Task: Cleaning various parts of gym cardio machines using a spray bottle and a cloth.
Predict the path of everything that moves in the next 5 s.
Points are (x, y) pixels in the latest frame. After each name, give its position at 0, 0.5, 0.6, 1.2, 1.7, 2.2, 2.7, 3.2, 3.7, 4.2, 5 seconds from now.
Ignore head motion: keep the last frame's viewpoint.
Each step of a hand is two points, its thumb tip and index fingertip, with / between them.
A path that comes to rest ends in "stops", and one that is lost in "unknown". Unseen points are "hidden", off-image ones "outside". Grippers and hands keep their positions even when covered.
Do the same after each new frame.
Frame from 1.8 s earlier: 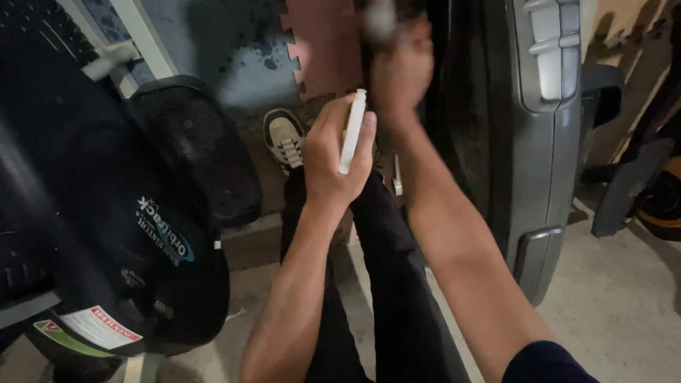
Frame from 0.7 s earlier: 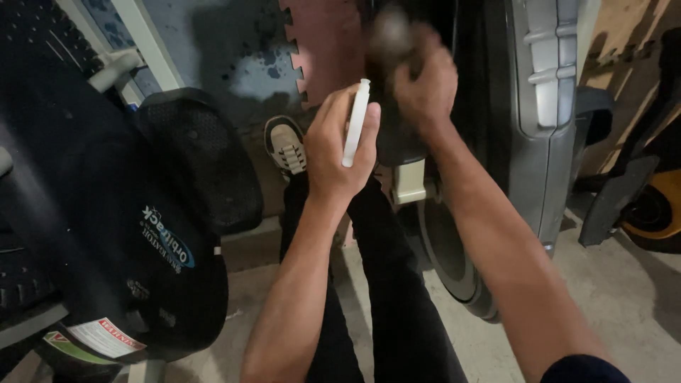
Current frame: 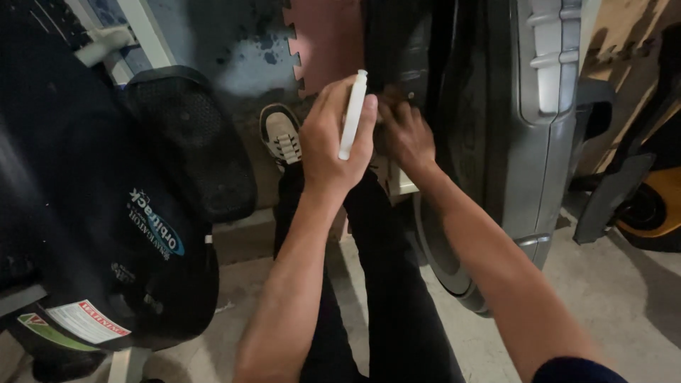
green spray bottle with white trigger head: (352, 115) (354, 134) (352, 136) (364, 142) (381, 161) (392, 182) (397, 185) (408, 191) (405, 190) (387, 189) (310, 154)
dirty white and brown cloth: (392, 100) (399, 69) (417, 63) (414, 82) (376, 101) (398, 124) (365, 128) (389, 145) (407, 147) (411, 139) (366, 98)
left hand: (370, 97)/(361, 77) (369, 117)/(361, 99) (369, 116)/(360, 98) (383, 126)/(376, 109) (399, 152)/(392, 135) (410, 171)/(402, 155) (414, 179)/(405, 166) (425, 184)/(417, 168) (421, 183)/(412, 166) (403, 181)/(393, 164) (318, 144)/(313, 127)
right hand: (386, 128)/(381, 95) (410, 86)/(412, 70) (406, 86)/(414, 68) (405, 105)/(419, 87) (380, 120)/(390, 101) (391, 143)/(408, 133) (371, 151)/(377, 136) (390, 163)/(400, 140) (402, 161)/(416, 139) (402, 161)/(411, 143) (363, 120)/(361, 95)

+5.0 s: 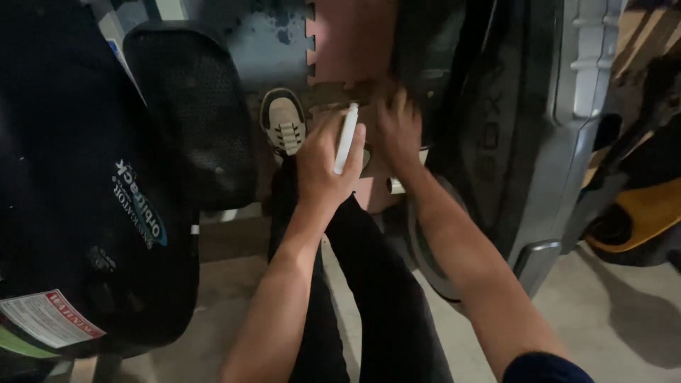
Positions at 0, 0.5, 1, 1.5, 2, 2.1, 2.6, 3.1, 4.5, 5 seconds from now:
green spray bottle with white trigger head: (346, 139) (333, 105) (323, 79) (375, 65) (425, 59) (422, 60) (425, 54) (409, 58) outside outside
dirty white and brown cloth: (387, 94) outside outside outside outside outside outside (463, 19) outside outside
black ribbed elliptical pedal: (428, 59) (428, 59) (428, 59) (428, 59) (428, 59) (428, 59) (427, 53) (417, 83) hidden hidden
left hand: (359, 127)/(351, 110) (345, 88)/(340, 73) (334, 58)/(330, 47) (391, 43)/(384, 34) (448, 37)/(433, 25) (446, 37)/(432, 25) (450, 32)/(434, 19) (429, 37)/(418, 26) outside outside
right hand: (381, 116)/(383, 89) outside (387, 18)/(375, 7) outside outside outside (466, 9)/outside (451, 58)/(479, 17) outside outside

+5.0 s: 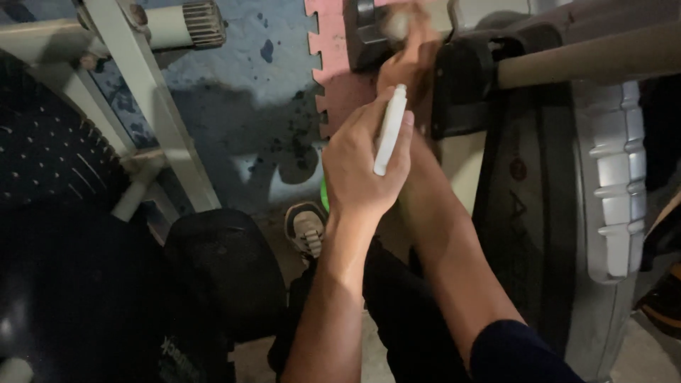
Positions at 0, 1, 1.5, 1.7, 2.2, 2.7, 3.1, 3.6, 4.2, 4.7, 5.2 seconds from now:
green spray bottle with white trigger head: (389, 131) (373, 149) (359, 157) (363, 159) (371, 165) (383, 167) (391, 163) (380, 170) (420, 251) (419, 270) (386, 269)
dirty white and brown cloth: (398, 23) (369, 55) (372, 49) (366, 35) (371, 38) (391, 72) (383, 50) (389, 63) (437, 134) (463, 125) hidden
left hand: (406, 111)/(396, 89) (384, 133)/(370, 108) (370, 140)/(359, 121) (372, 141)/(363, 118) (383, 146)/(371, 122) (394, 148)/(384, 126) (402, 145)/(392, 122) (392, 153)/(382, 132) (440, 235)/(427, 209) (438, 255)/(424, 229) (399, 252)/(384, 225)
right hand: (409, 43)/(412, 15) (366, 46)/(380, 32) (367, 57)/(380, 42) (381, 45)/(393, 16) (389, 40)/(386, 27) (356, 85)/(367, 59) (371, 60)/(388, 39) (393, 48)/(409, 40) (458, 144)/(451, 126) (408, 164)/(397, 135) (424, 56)/(420, 62)

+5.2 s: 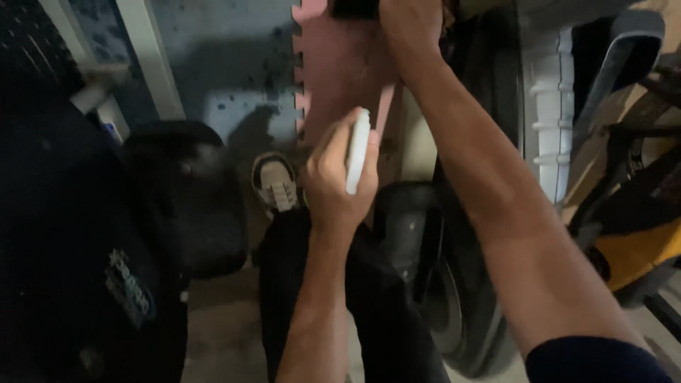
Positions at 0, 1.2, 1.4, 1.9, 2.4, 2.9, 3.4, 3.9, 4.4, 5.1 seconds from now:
green spray bottle with white trigger head: (358, 152) (409, 308) (414, 315) (456, 344) (456, 364) (433, 361) (413, 355) (423, 359) (441, 365) (454, 367)
dirty white and brown cloth: hidden (402, 258) (416, 260) (406, 278) (408, 285) (392, 291) (387, 285) (397, 295) (395, 301) (393, 317)
left hand: (371, 131)/(359, 110) (431, 298)/(421, 272) (437, 305)/(424, 280) (473, 338)/(467, 316) (468, 363)/(461, 344) (446, 361)/(438, 340) (427, 354)/(419, 333) (436, 358)/(429, 339) (450, 365)/(446, 346) (466, 366)/(460, 348)
right hand: (403, 4)/(399, 10) (395, 282)/(400, 259) (402, 280)/(419, 263) (396, 304)/(412, 286) (397, 304)/(413, 289) (380, 307)/(398, 294) (382, 302)/(397, 281) (386, 315)/(392, 307) (391, 302)/(404, 297) (379, 335)/(390, 322)

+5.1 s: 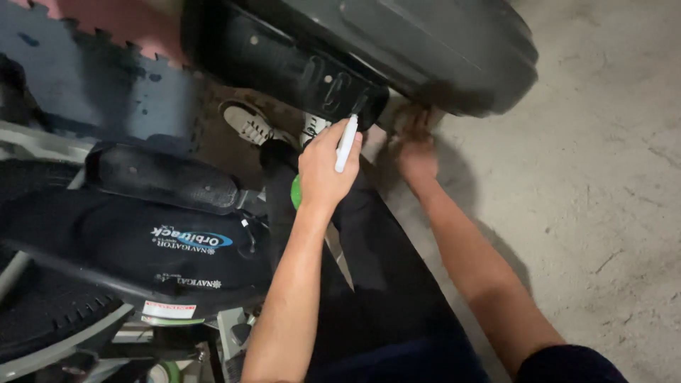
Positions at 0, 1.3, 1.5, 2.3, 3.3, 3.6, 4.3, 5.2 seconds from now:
green spray bottle with white trigger head: (346, 144) (261, 145) (250, 150) (292, 103) (68, 76) (17, 59) outside outside
dirty white and brown cloth: (411, 120) (339, 27) (360, 24) (462, 15) outside outside hidden (500, 44)
left hand: (357, 132)/(350, 117) (268, 140)/(263, 116) (256, 139)/(251, 120) (314, 83)/(303, 60) (64, 49)/(62, 35) (1, 26)/outside outside outside
right hand: (405, 149)/(411, 127) (289, 47)/(275, 23) unknown

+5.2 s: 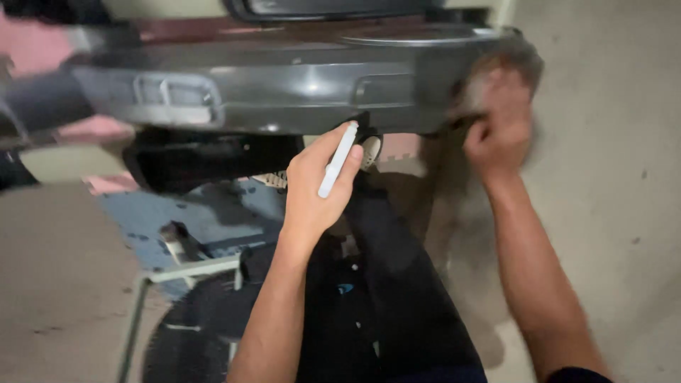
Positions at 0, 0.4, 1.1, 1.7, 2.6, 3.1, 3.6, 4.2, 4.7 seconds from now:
green spray bottle with white trigger head: (337, 160) (435, 156) (564, 153) (540, 155) (526, 150) (518, 150) (508, 152) (513, 151) (514, 152)
dirty white and brown cloth: (490, 80) (480, 90) (493, 81) (471, 115) (459, 79) (465, 84) (424, 84) (437, 85) (448, 82)
left hand: (358, 147)/(351, 124) (459, 139)/(447, 118) (573, 149)/(572, 132) (540, 160)/(539, 150) (526, 154)/(532, 143) (518, 151)/(520, 142) (508, 151)/(511, 145) (512, 152)/(518, 143) (514, 154)/(522, 143)
right hand: (495, 117)/(492, 82) (474, 117)/(490, 87) (500, 86)/(500, 73) (460, 132)/(473, 120) (465, 83)/(466, 76) (454, 100)/(460, 93) (427, 83)/(425, 87) (437, 88)/(433, 81) (439, 90)/(436, 87)

